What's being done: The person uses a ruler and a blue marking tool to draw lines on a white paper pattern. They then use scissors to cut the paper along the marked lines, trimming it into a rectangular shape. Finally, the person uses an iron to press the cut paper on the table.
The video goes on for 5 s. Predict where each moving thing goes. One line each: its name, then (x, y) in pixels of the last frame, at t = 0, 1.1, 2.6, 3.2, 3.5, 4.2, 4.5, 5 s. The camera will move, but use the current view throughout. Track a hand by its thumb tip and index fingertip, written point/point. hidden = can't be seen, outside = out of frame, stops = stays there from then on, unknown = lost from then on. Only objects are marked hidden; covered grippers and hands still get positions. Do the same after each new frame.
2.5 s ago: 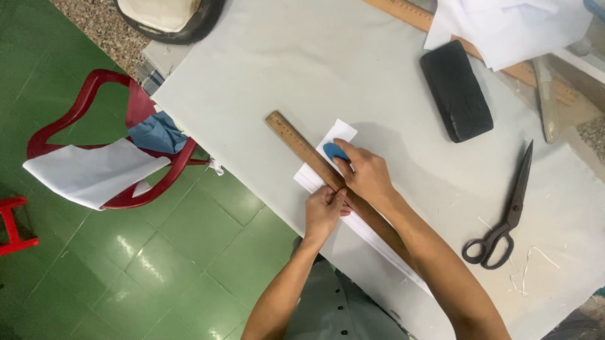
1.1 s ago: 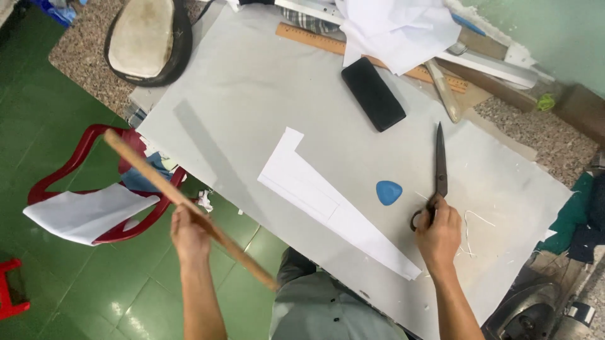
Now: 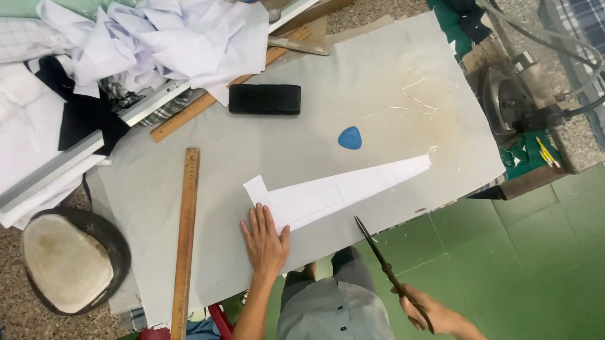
large black scissors: (388, 269) (365, 222) (391, 154) (378, 182) (370, 186) (364, 190) (360, 190) (344, 199)
long tapered white paper offcut: hidden (386, 180) (337, 303) hidden hidden hidden hidden hidden
left hand: (288, 226)/(265, 206) (290, 227)/(268, 208) (353, 287)/(336, 299) (343, 208)/(347, 204) (335, 208)/(341, 204) stops
right hand: (401, 300)/(387, 292) (362, 254)/(365, 254) (426, 158)/(410, 154) (405, 165)/(410, 175) (401, 176)/(401, 180) (395, 183)/(399, 183) (391, 179)/(394, 183) (376, 189)/(382, 187)

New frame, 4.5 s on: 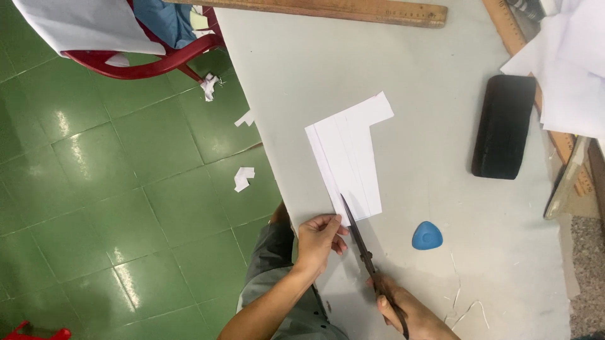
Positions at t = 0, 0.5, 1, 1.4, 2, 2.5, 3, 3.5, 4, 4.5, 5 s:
large black scissors: (366, 256) (356, 234) (354, 229) (349, 220) (346, 207) (346, 204) (341, 194) (335, 206) (389, 290) (384, 267) (379, 260)
thin white paper strip: hidden hidden hidden hidden hidden hidden hidden (290, 149) (315, 205) (307, 162) (307, 162)
left hand: (339, 216)/(342, 224) (340, 217)/(343, 225) (315, 157)/(306, 128) (314, 152)/(307, 125) (312, 150)/(305, 124) (312, 150)/(304, 125) (310, 152)/(304, 124) (272, 157)/(262, 130) (315, 186)/(297, 155) (345, 198)/(329, 163) (344, 196)/(329, 163)
right hand: (378, 295)/(363, 287) (364, 273)/(358, 271) (363, 265)/(353, 263) (355, 255)/(347, 252) (350, 239)/(346, 241) (350, 238)/(347, 239) (345, 226)/(343, 228) (340, 244)/(344, 237) outside/(394, 320) (392, 307)/(381, 293) (383, 301)/(374, 290)

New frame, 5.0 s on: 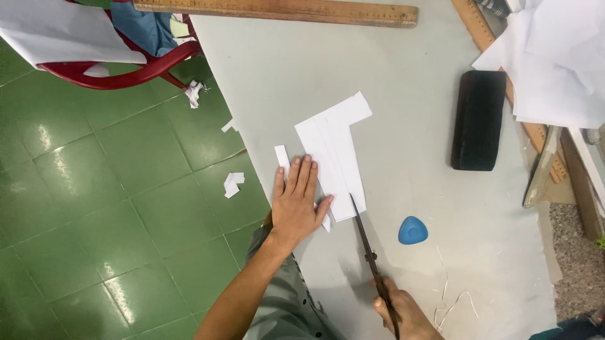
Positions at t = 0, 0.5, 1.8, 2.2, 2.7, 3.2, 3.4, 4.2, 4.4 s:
large black scissors: (371, 257) (365, 241) (355, 215) (351, 200) (351, 196) (346, 178) (357, 175) (416, 270) (420, 277)
thin white paper strip: (284, 160) (284, 160) (284, 160) (284, 160) (284, 160) (284, 160) (284, 160) (151, 191) (187, 198)
L-shaped white paper offcut: hidden hidden hidden hidden hidden hidden (363, 127) (373, 147) (373, 147)
left hand: (332, 195)/(315, 162) (331, 195)/(315, 163) (318, 162)/(303, 129) (319, 161)/(304, 129) (319, 161)/(304, 128) (318, 161)/(304, 129) (317, 161)/(299, 130) (202, 185)/(189, 172) (267, 144)/(267, 139)
right hand: (376, 298)/(367, 287) (369, 279)/(363, 273) (357, 251)/(356, 250) (354, 234)/(351, 233) (354, 229)/(351, 230) (346, 211)/(346, 214) (356, 210)/(347, 210) (405, 302)/(384, 287) (407, 307)/(386, 292)

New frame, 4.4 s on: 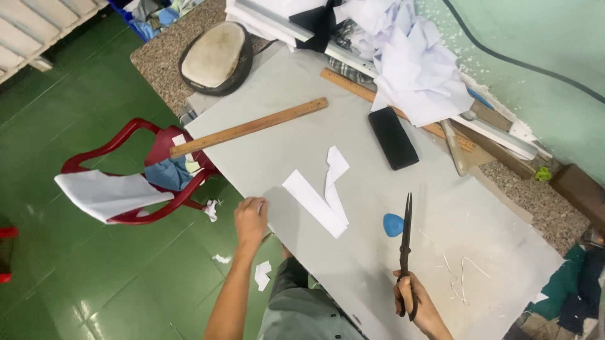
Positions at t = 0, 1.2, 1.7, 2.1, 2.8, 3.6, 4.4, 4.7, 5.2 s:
large black scissors: (405, 250) (292, 265) outside (304, 325) (279, 279) (295, 274) (268, 302) outside (282, 333)
white paper pattern: (315, 203) (268, 166) (313, 221) stops
L-shaped white paper offcut: (333, 177) (334, 218) outside (364, 337) stops
left hand: (266, 203)/(265, 201) (291, 178)/(286, 183) (325, 210)/(337, 207) (276, 184)/(283, 178) (272, 208)/(292, 192) (273, 206)/(292, 192) (270, 202)/(291, 183) (275, 199)/(287, 178) (277, 202)/(287, 177)
right hand: (403, 274)/(391, 277) (265, 269)/(264, 266) outside (278, 321)/(284, 311) (253, 285)/(251, 279) (268, 276)/(263, 280) (243, 312)/(240, 313) outside outside

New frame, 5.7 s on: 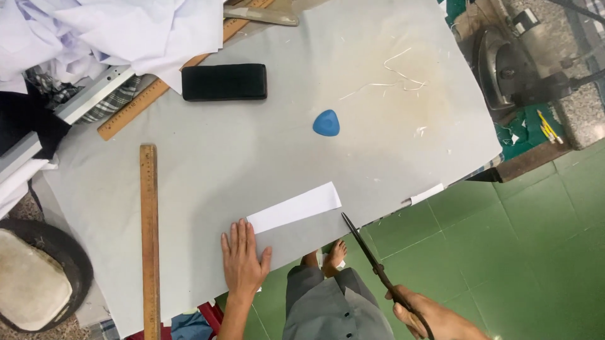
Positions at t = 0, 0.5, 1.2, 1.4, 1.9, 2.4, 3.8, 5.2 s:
wooden ruler: (150, 247) (150, 247) (150, 247) (150, 247) (162, 216) (212, 186) hidden (174, 222)
large black scissors: (378, 269) (347, 239) (371, 241) (393, 241) (344, 257) (324, 307) (384, 208) (367, 225)
left hand: (269, 247)/(248, 223) (269, 246)/(251, 222) (255, 249)/(233, 225) (192, 241)/(157, 231) (160, 226)/(152, 220) (207, 199)/(192, 190) unknown
right hand: (392, 303)/(384, 305) (351, 273)/(343, 273) (365, 274)/(363, 276) (374, 272)/(375, 271) (318, 286)/(322, 280) (293, 325)/(295, 327) (365, 243)/(375, 251) (383, 256)/(382, 254)

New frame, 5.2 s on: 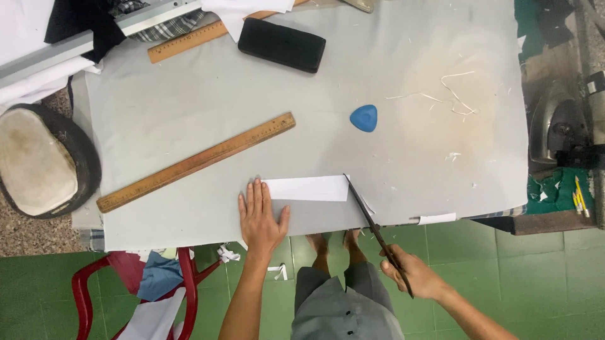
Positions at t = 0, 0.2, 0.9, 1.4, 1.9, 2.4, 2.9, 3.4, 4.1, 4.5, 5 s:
large black scissors: (374, 229) (375, 228) (377, 227) (412, 215) (431, 144) (418, 102) (418, 102) (418, 102) (416, 102) (367, 162) (349, 167)
left hand: (287, 206)/(263, 182) (287, 206)/(263, 182) (286, 205)/(263, 181) (287, 205)/(264, 182) (254, 199)/(233, 190) (264, 185)/(259, 188) (221, 197)/(216, 203) (218, 214)/(201, 213) (218, 213)/(199, 213) (262, 212)/(232, 217) (307, 193)/(273, 204)
right hand: (381, 262)/(378, 260) (382, 263)/(381, 260) (381, 262)/(384, 260) (407, 246)/(401, 245) (431, 177)/(431, 182) (409, 135)/(429, 135) (408, 134)/(429, 134) (408, 136)/(431, 134) (409, 140)/(426, 139) (396, 177)/(403, 171) (377, 166)/(378, 166)

